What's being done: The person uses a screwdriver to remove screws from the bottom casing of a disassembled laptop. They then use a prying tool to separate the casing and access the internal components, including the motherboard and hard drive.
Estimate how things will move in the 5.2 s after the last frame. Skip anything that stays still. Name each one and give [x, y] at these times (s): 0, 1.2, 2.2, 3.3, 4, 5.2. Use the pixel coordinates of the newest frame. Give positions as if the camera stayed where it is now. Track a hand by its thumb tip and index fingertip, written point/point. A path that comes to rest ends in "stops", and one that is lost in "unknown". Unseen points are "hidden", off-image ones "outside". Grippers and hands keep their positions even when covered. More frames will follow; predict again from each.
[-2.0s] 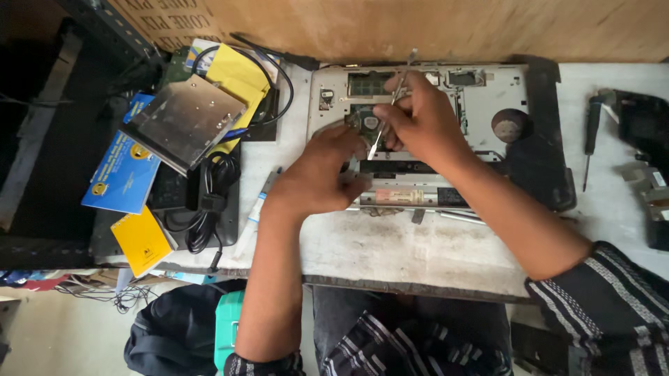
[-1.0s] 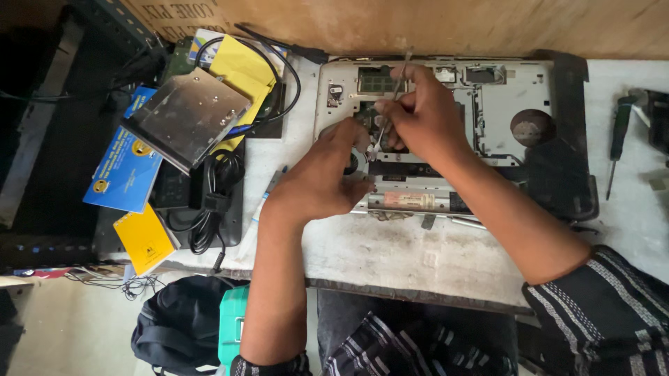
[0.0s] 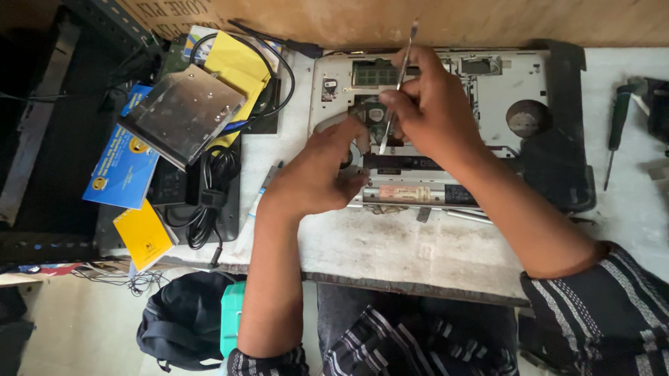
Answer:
metal prying tool: [399, 86] [386, 94] [377, 94] [377, 90] [372, 95] [356, 93]
left hand: [362, 181]/[362, 145] [362, 172]/[365, 139] [352, 172]/[356, 147] [339, 161]/[344, 145] [321, 155]/[325, 133] [324, 151]/[327, 136]
right hand: [384, 96]/[398, 63] [374, 102]/[381, 84] [364, 97]/[376, 75] [362, 97]/[374, 81] [360, 91]/[364, 83] [351, 94]/[351, 76]

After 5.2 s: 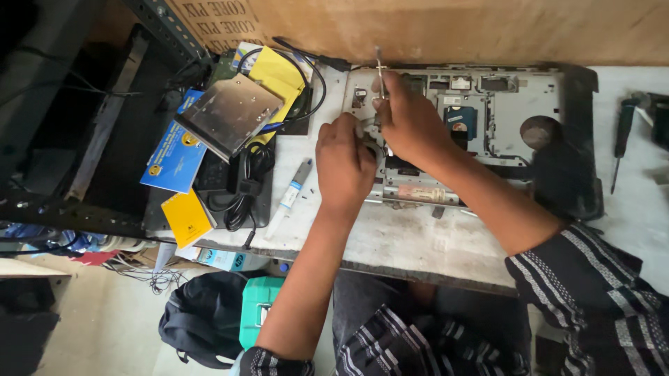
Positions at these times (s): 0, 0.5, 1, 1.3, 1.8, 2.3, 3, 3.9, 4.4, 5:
metal prying tool: [384, 100] [389, 109] [388, 108] [387, 106] [384, 109] [390, 106] [386, 112] [407, 98] [402, 105] [394, 104]
left hand: [354, 147]/[358, 134] [348, 144]/[353, 133] [348, 144]/[355, 135] [348, 143]/[353, 135] [349, 148]/[355, 136] [348, 148]/[355, 137] [350, 144]/[355, 136] [363, 157]/[379, 146] [361, 155]/[373, 147] [364, 158]/[377, 155]
right hand: [379, 101]/[380, 86] [380, 101]/[381, 94] [379, 100]/[379, 98] [378, 100]/[380, 97] [376, 102]/[376, 99] [379, 102]/[383, 99] [378, 108]/[381, 108] [396, 97]/[398, 96] [392, 103]/[396, 105] [382, 109]/[388, 109]

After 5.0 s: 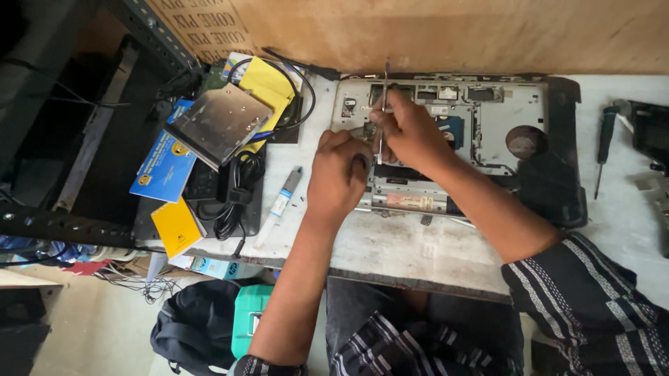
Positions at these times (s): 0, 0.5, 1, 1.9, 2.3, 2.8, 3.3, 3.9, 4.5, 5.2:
metal prying tool: [384, 110] [384, 117] [369, 128] [388, 134] [398, 119] [414, 109] [419, 120] [415, 110] [417, 123] [434, 92]
left hand: [354, 164]/[367, 160] [354, 161]/[366, 158] [356, 160]/[362, 161] [385, 166]/[385, 156] [381, 168]/[383, 157] [381, 173]/[383, 160] [379, 175]/[384, 151] [381, 174]/[386, 156] stops
right hand: [372, 114]/[377, 115] [371, 119]/[375, 124] [359, 132]/[367, 135] [379, 133]/[383, 136] [386, 120]/[391, 123] [399, 112]/[409, 118] [407, 120]/[411, 123] [401, 127]/[411, 119] [407, 123]/[414, 122] [417, 107]/[421, 98]

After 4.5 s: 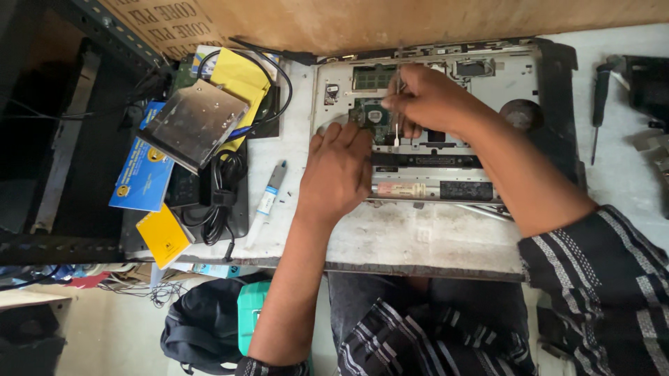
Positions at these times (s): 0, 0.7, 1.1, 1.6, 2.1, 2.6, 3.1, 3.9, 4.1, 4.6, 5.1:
metal prying tool: [398, 102] [409, 69] [488, 85] [475, 106] [483, 105] [475, 129] [493, 128] stops
green-handled screwdriver: [598, 117] [598, 117] [598, 117] [598, 117] [598, 117] [598, 117] [598, 117] [451, 96] [426, 116] [417, 124] [416, 131]
left hand: [365, 165]/[368, 144] [364, 164]/[368, 143] [360, 164]/[364, 142] [363, 164]/[365, 142] [365, 163]/[366, 146] [365, 163]/[370, 152] [366, 151]/[365, 145] [385, 176]/[382, 129] [385, 174]/[375, 113] [383, 172]/[371, 114] [381, 174]/[369, 114]
right hand: [388, 103]/[395, 102] [393, 87]/[397, 76] [482, 86]/[473, 84] [465, 116]/[463, 113] [479, 105]/[470, 97] [474, 139]/[489, 130] [604, 112]/[625, 102] [449, 109]/[470, 35] [429, 136]/[442, 81] [423, 147]/[429, 85] [424, 153]/[430, 101]

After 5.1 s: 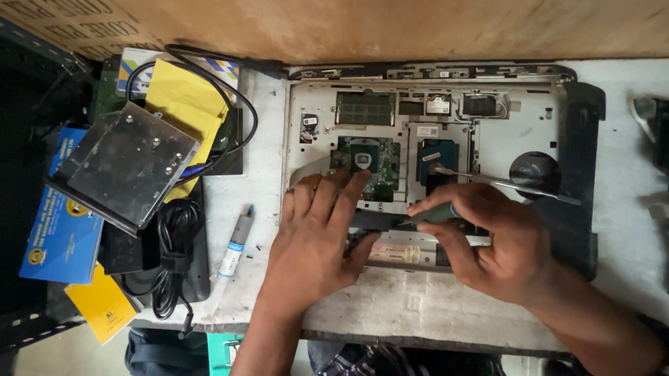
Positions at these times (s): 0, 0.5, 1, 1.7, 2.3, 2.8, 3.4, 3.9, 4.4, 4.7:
metal prying tool: [506, 185] [506, 185] [506, 185] [506, 185] [518, 180] [524, 156] [465, 188] [451, 171] [439, 189] [437, 191]
green-handled screwdriver: [425, 216] [502, 198] [441, 200] [646, 232] hidden hidden [661, 248] stops
left hand: [372, 240]/[360, 170] [375, 236]/[366, 176] [374, 234]/[370, 187] [371, 245]/[373, 233] [381, 250]/[376, 233] [381, 246]/[373, 227] [408, 249]/[385, 202] [414, 245]/[382, 200] [415, 243]/[385, 196] [416, 242]/[385, 192]
right hand: [430, 230]/[451, 192] [488, 213]/[506, 182] [439, 204]/[465, 182] [610, 181]/[627, 154] [528, 185]/[538, 157] [532, 166]/[528, 150] [450, 208]/[463, 193] [440, 186]/[458, 174] [433, 199]/[454, 194] [440, 200]/[457, 200]

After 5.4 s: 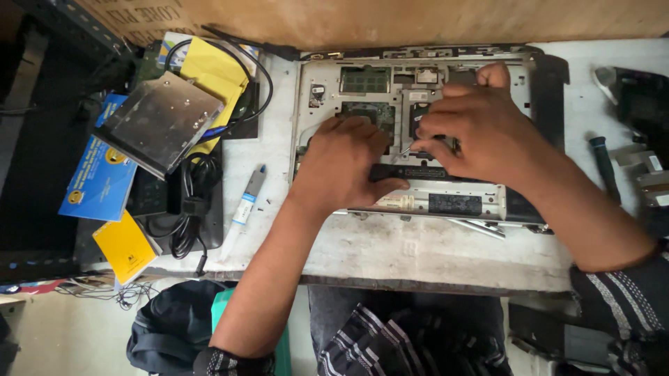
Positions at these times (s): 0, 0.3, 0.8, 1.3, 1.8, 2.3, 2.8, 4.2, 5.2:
metal prying tool: [424, 140] [468, 129] [481, 148] [474, 160] [536, 140] [509, 141] [517, 148] [558, 90] [564, 52]
gray and black laptop bottom casing: [428, 139] [428, 139] [428, 139] [428, 139] [428, 139] [430, 138] [433, 143] [443, 142] [435, 139]
left hand: [403, 189]/[384, 146] [402, 185]/[391, 143] [400, 182]/[381, 151] [399, 183]/[387, 147] [402, 183]/[382, 148] [398, 188]/[378, 155] [399, 190]/[384, 153] [518, 204]/[548, 154] [508, 192]/[544, 148]
right hand: [419, 151]/[436, 141] [457, 149]/[474, 132] [487, 157]/[494, 142] [501, 171]/[500, 170] [527, 160]/[545, 141] [498, 147]/[535, 143] [507, 152]/[535, 154] [558, 96]/[588, 95] [554, 76]/[614, 43]

